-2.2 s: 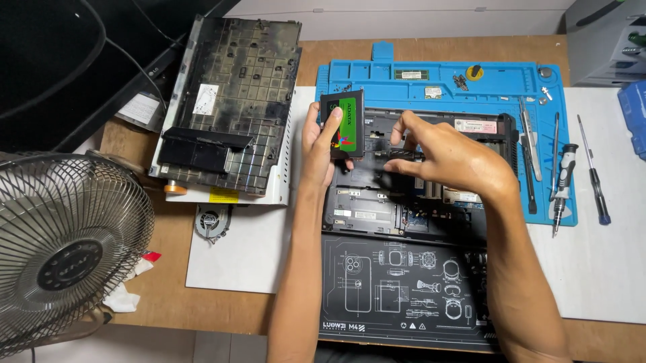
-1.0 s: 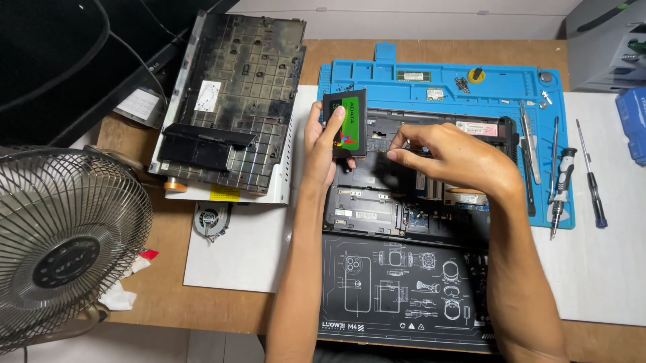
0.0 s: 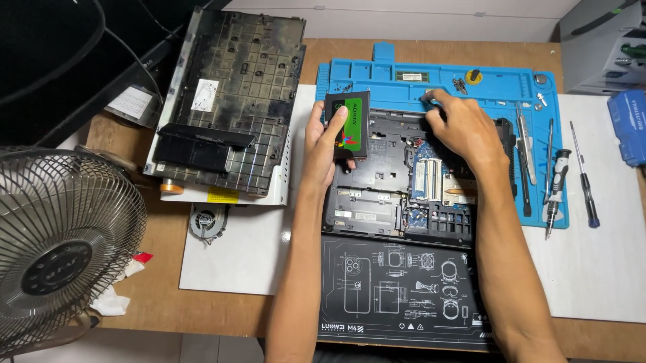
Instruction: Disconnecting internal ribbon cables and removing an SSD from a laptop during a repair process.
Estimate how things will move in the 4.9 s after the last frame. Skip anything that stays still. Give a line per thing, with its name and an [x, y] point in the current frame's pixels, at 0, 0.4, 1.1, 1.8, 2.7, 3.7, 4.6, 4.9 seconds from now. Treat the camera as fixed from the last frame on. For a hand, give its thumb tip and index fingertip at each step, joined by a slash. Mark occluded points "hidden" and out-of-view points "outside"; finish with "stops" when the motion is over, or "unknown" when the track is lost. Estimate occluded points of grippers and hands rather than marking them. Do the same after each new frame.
black SSD with green ADATA label: [347, 125] [348, 126] [346, 120] [372, 114] [338, 131] [340, 126] stops
black and silver precision screwdriver: hidden hidden hidden [465, 91] [448, 96] [419, 144] [401, 147] [409, 150]
left hand: [345, 106]/[343, 105] [344, 108]/[343, 107] [344, 111]/[340, 103] [364, 127]/[363, 115] [336, 117]/[339, 112] [344, 115]/[342, 101] [352, 117]/[345, 102] [354, 118]/[346, 103]
right hand: [436, 115]/[424, 100] [438, 115]/[423, 102] [450, 112]/[433, 76] [461, 90]/[461, 70] [438, 98]/[447, 87] [408, 154]/[408, 151] [401, 146]/[406, 166] [384, 163]/[395, 147]

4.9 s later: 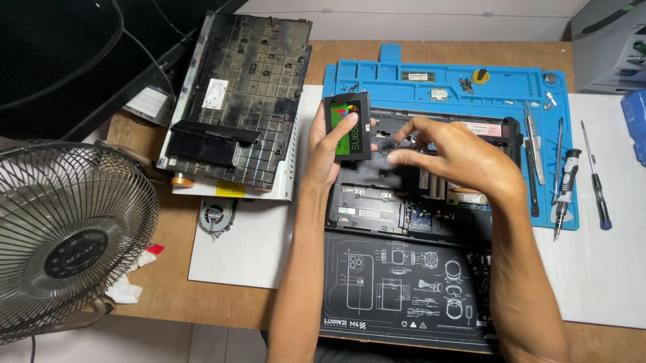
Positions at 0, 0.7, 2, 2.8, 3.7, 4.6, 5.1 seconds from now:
black SSD with green ADATA label: [347, 126] [347, 125] [347, 126] [347, 126] [358, 122] [360, 128] [361, 131]
black and silver precision screwdriver: [412, 146] [403, 152] [405, 153] [411, 151] [421, 138] [428, 116] [428, 117]
left hand: [357, 114]/[350, 100] [357, 114]/[349, 99] [355, 114]/[349, 99] [351, 119]/[346, 100] [360, 119]/[346, 81] [364, 123]/[365, 129] [368, 126]/[367, 134]
right hand: [386, 159]/[398, 144] [405, 142]/[412, 165] [395, 144]/[410, 166] [395, 152]/[405, 159] [405, 148]/[408, 135] [416, 123]/[424, 119] [415, 124]/[424, 120]

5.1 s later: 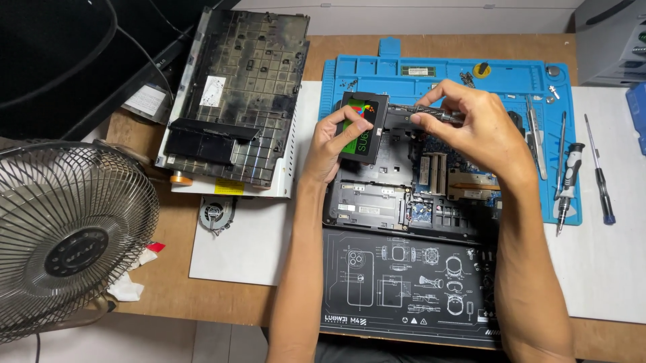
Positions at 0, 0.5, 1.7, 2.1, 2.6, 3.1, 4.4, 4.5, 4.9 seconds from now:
black and silver precision screwdriver: [428, 113] [423, 116] [418, 113] [423, 116] [430, 120] [422, 128] [388, 118] [389, 116] [396, 123]
right hand: [414, 120]/[424, 116] [426, 105]/[436, 149] [421, 112]/[428, 134] [425, 105]/[453, 147] [415, 130]/[430, 115] [410, 136]/[422, 133] [380, 140]/[379, 124] [379, 135]/[379, 125] [385, 134]/[385, 131]

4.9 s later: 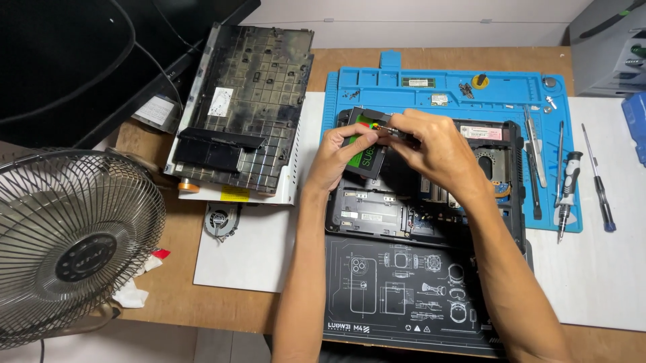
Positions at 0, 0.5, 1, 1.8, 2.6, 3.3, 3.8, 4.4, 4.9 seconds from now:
black SSD with green ADATA label: [363, 143] [366, 139] [364, 140] [364, 141] [362, 136] [366, 131] [374, 136] [357, 121] [357, 122]
black and silver precision screwdriver: [398, 133] [457, 91] [457, 89] [388, 123] [446, 84] [429, 111] [427, 110] [414, 125] [405, 125]
left hand: [375, 133]/[377, 136] [375, 130]/[377, 129] [373, 129]/[376, 128] [371, 124]/[377, 126] [364, 130]/[377, 115] [367, 128]/[360, 95] [376, 133]/[373, 106] [357, 117]/[351, 103] [356, 120]/[349, 104]
right hand: [388, 143]/[387, 140] [445, 104]/[448, 100] [438, 99]/[434, 92] [377, 135]/[374, 128] [433, 95]/[435, 99] [398, 117]/[391, 102] [401, 125]/[393, 113] [389, 139]/[378, 125] [387, 140]/[380, 129]

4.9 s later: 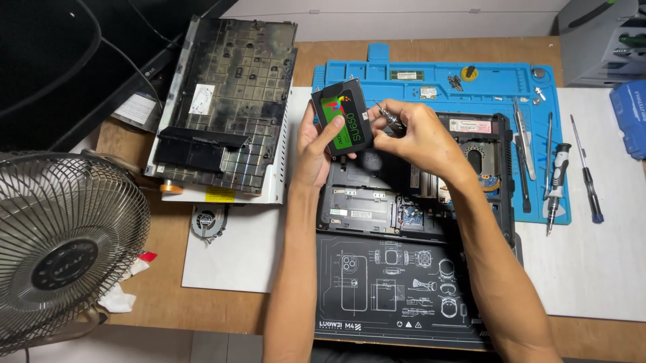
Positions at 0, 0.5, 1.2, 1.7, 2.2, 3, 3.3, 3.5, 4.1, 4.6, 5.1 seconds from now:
black SSD with green ADATA label: [342, 118] [352, 120] [373, 105] [373, 110] [367, 125] [372, 131] [370, 134] [366, 137] [377, 118] [364, 124] [355, 118]
black and silver precision screwdriver: [392, 120] [396, 117] [422, 101] [422, 104] [413, 114] [417, 116] [417, 116] [415, 120] [430, 108] [423, 107] [440, 97]
black drive caddy with metal rails: hidden hidden [390, 91] [388, 95] [381, 115] [385, 120] [383, 122] [381, 126] [393, 107] [385, 109] [396, 106]
left hand: [341, 115]/[334, 99] [353, 120]/[346, 100] [352, 131]/[358, 119] [355, 134]/[360, 122] [346, 128]/[355, 110] [344, 135]/[354, 118] [344, 137]/[354, 120] [339, 139]/[350, 125] [355, 126]/[356, 114] [350, 115]/[358, 105] [339, 114]/[348, 103]
right hand: [374, 136]/[367, 124] [371, 132]/[372, 123] [394, 113]/[395, 104] [392, 118]/[392, 106] [391, 131]/[387, 121] [388, 135]/[385, 125] [388, 138]/[385, 128] [385, 143]/[384, 134] [398, 122]/[399, 113] [390, 124]/[393, 111] [409, 100]/[416, 104]

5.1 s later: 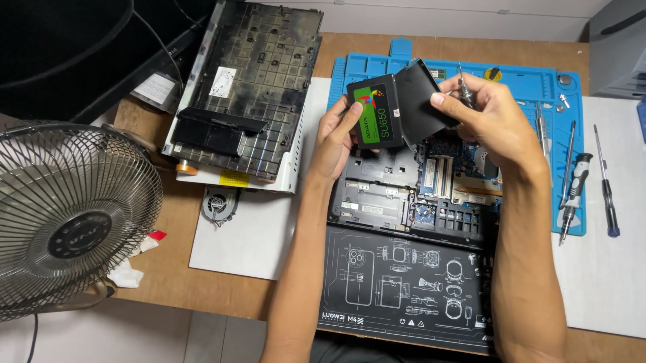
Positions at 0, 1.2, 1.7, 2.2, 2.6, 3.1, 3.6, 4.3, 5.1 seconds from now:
black SSD with green ADATA label: [376, 112] [384, 126] [388, 122] [384, 117] [384, 117] [367, 146] [374, 148] [378, 150] [369, 145]
black and silver precision screwdriver: [465, 95] [445, 104] [449, 102] [449, 100] [438, 114] [438, 124] [444, 119] [450, 130] [461, 139]
black drive caddy with metal rails: [419, 102] [409, 102] [414, 98] [413, 90] [410, 102] [395, 128] [402, 129] [409, 140] [399, 137]
left hand: [360, 106]/[370, 96] [374, 113]/[375, 121] [377, 113]/[374, 106] [371, 113]/[368, 102] [371, 114]/[370, 95] [364, 134]/[375, 116] [371, 133]/[373, 129] [374, 142]/[379, 131] [362, 139]/[368, 123]
right hand: [434, 96]/[440, 101] [411, 109]/[414, 107] [420, 105]/[421, 97] [419, 110]/[426, 93] [405, 125]/[424, 102] [404, 128]/[397, 123] [417, 115]/[423, 109] [421, 142]/[429, 143] [455, 97]/[445, 102]

